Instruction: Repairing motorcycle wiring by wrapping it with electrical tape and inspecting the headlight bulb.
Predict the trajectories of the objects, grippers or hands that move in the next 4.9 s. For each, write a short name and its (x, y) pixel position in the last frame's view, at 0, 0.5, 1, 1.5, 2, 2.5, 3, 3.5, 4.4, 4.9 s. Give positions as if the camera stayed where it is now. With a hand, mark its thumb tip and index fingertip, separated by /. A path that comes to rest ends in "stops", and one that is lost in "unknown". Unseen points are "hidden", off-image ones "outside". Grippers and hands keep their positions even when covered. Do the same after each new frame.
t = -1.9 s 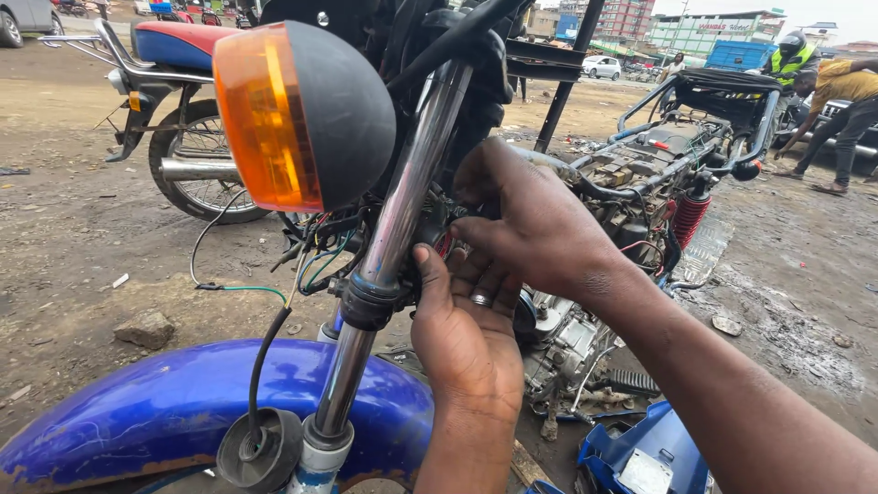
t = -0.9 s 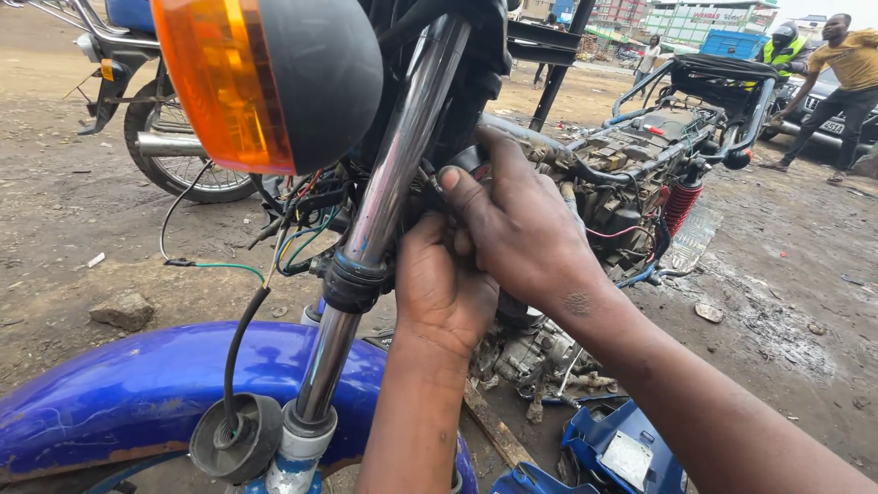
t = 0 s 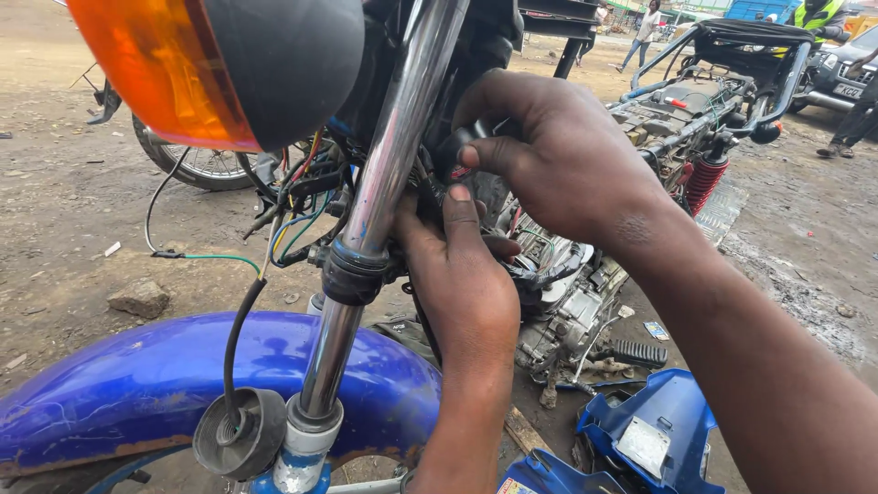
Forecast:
black electrical tape roll: (462, 148) (458, 133) (438, 177) (423, 190) (419, 182) (413, 195) (411, 222) (415, 214) (442, 176) (457, 155)
black taped wiring harness: (439, 206) (461, 223) hidden hidden hidden hidden hidden (451, 213) (468, 200) (478, 193)
left hand: (450, 194)/(433, 171) (421, 197)/(423, 171) (437, 196)/(435, 160) (442, 210)/(445, 174) (440, 217)/(476, 168) (448, 216)/(451, 162) (470, 207)/(466, 207) (491, 218)/(482, 220) (401, 204)/(458, 188) (427, 167)/(468, 210)
right hand: (470, 157)/(461, 139) (430, 151)/(437, 141) (415, 221)/(426, 119) (409, 231)/(439, 163) (407, 216)/(428, 164) (400, 223)/(420, 169) (427, 199)/(444, 197) (414, 163)/(459, 190) (423, 187)/(466, 171) (474, 170)/(434, 140)

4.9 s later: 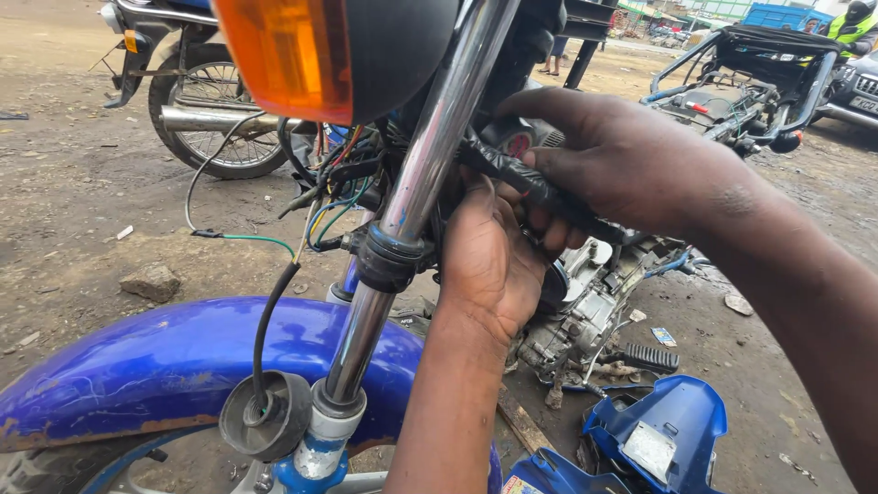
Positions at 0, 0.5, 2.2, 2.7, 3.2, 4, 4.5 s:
black electrical tape roll: (512, 141) (532, 112) hidden (627, 344) (694, 252) (668, 188) hidden
black taped wiring harness: (528, 181) (525, 179) hidden (509, 207) (533, 238) (564, 173) (626, 178)
left hand: (474, 154)/(516, 199) (487, 139)/(463, 117) (479, 172)/(484, 154) (480, 177)/(490, 167) (499, 195)/(517, 186) (578, 213)/(560, 192) (653, 205)/(669, 172)
right hand: (531, 157)/(488, 126) (541, 127)/(517, 97) (479, 186)/(534, 181) (559, 334)/(527, 343) (711, 203)/(683, 216) (632, 167)/(649, 137) (639, 165)/(643, 163)

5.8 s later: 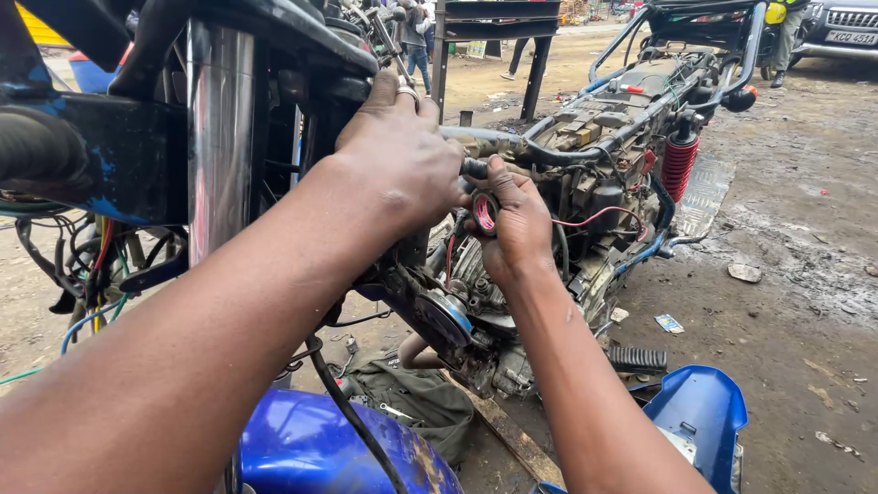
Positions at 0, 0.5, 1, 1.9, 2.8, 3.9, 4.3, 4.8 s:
black taped wiring harness: (473, 169) (477, 160) (492, 165) hidden (482, 170) (474, 164) (472, 173) (466, 166)
left hand: (472, 194)/(445, 158) (447, 141)/(447, 150) (472, 162)/(453, 139) (462, 216)/(453, 163) (446, 131)/(447, 152) (451, 141)/(449, 137) (448, 130)/(450, 139) (440, 161)/(444, 167)
right hand: (493, 157)/(491, 167) (490, 170)/(471, 176) (489, 188)/(484, 183) (477, 172)/(497, 177) (476, 149)/(489, 149) (460, 189)/(471, 144) (477, 170)/(480, 147) (474, 162)/(481, 155)

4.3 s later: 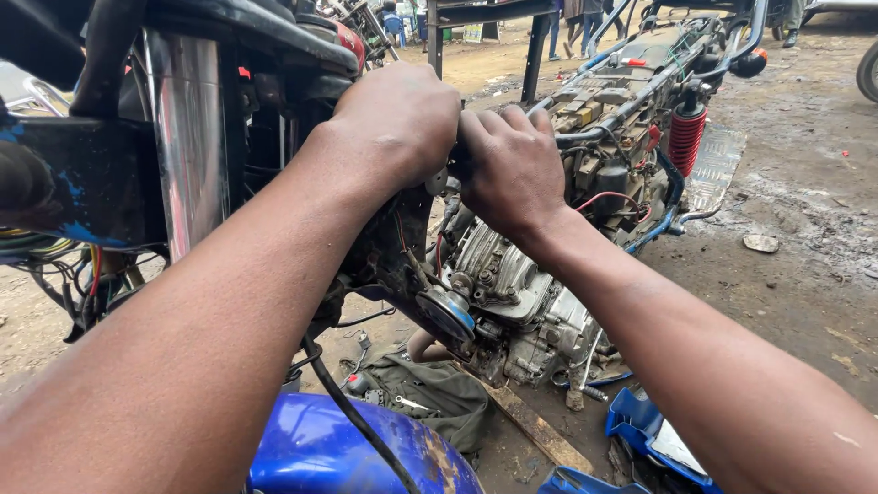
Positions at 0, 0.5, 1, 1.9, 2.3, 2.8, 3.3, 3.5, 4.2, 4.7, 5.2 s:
black taped wiring harness: (460, 165) (451, 158) (442, 150) (399, 151) (409, 155) (325, 233) (312, 255) (296, 266) (263, 258) (270, 269) (274, 288)
left hand: (431, 122)/(435, 130) (426, 154)/(431, 160) (419, 207)/(415, 146) (364, 185)/(311, 126) (376, 280)/(368, 203) (56, 363)/(71, 339) (101, 291)/(98, 268) (93, 300)/(94, 278) (130, 276)/(152, 271) (146, 266)/(163, 274) (89, 309)/(80, 269)
right hand: (464, 161)/(465, 137) (460, 153)/(467, 146) (454, 171)/(430, 105) (459, 163)/(444, 127) (458, 183)/(442, 113) (298, 274)/(338, 203) (265, 276)/(339, 236) (270, 281)/(345, 250) (253, 298)/(287, 241) (276, 299)/(323, 304) (296, 269)/(334, 297)

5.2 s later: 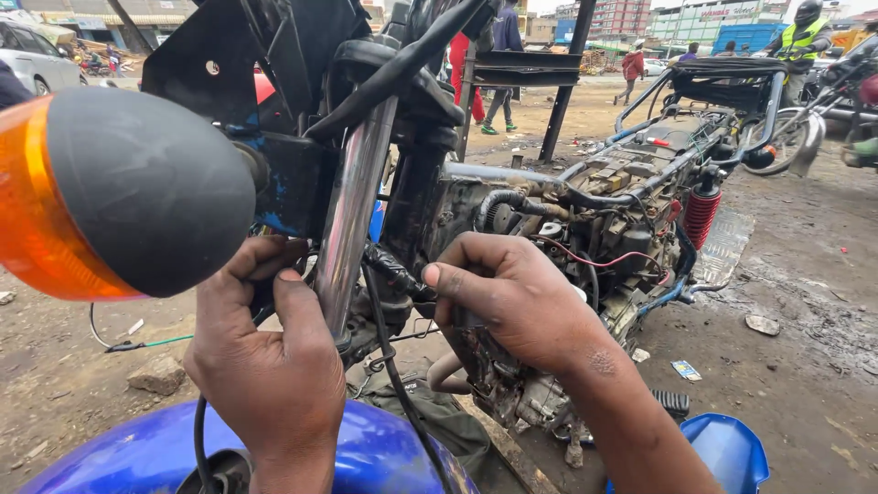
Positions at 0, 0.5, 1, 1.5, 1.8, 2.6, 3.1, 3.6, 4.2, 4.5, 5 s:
black taped wiring harness: (412, 285) (431, 291) (433, 303) (433, 303) (375, 300) (400, 314) (385, 300) (390, 294) (406, 292) (405, 295) (410, 301)
left hand: (281, 280)/(282, 249) (296, 289)/(294, 270) (402, 334)/(423, 317) (482, 345)/(478, 317) (451, 334)/(426, 289) (429, 344)/(388, 291) (423, 341)/(380, 284) (436, 340)/(385, 292) (457, 337)/(400, 296) (495, 359)/(448, 299) (357, 370)/(377, 342)
right hand: (422, 273)/(448, 301) (437, 349)/(441, 362) (442, 364)/(474, 381) (461, 365)/(466, 352) (457, 340)/(451, 306) (448, 323)/(432, 293) (409, 304)/(401, 287) (411, 306)/(413, 299) (423, 329)/(418, 279) (431, 330)/(422, 287) (421, 334)/(421, 296)

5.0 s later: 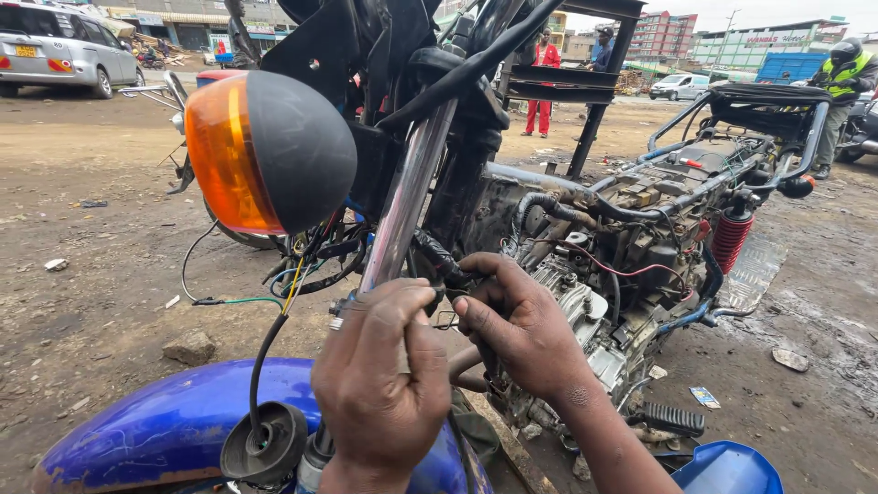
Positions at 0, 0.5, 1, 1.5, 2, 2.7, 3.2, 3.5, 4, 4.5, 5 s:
black electrical tape roll: hidden hidden hidden (466, 377) (485, 394) (510, 415) (541, 419) (539, 410) (523, 393) (498, 428) (506, 419)
black taped wiring harness: (451, 272) (453, 277) (473, 269) stops
rubber headlight socket boot with cable: (263, 442) (283, 440) (305, 441) (396, 403) (449, 376) (420, 352) (429, 361) (423, 358) (454, 357) (446, 397) hidden
headlight bulb: hidden hidden hidden hidden hidden hidden (527, 397) (503, 345) (504, 334) (469, 371) (465, 348)
left hand: (412, 313)/(430, 291) (259, 301)/(260, 304) (238, 279)/(254, 287) (331, 276)/(344, 273) (492, 433)/(482, 341) (486, 374)/(428, 346) (479, 381)/(450, 356) (458, 353)/(447, 402) (467, 435)/(425, 462) (464, 425)/(454, 348) (470, 382)/(450, 326)
right hand: (457, 303)/(458, 272) (459, 303)/(459, 278) (431, 316)/(423, 261) (408, 415)/(398, 372) (469, 360)/(461, 323) (484, 385)/(472, 370) (535, 368)/(524, 360) (527, 380)/(484, 320) (488, 358)/(478, 325) (471, 382)/(448, 367) (491, 380)/(467, 342)

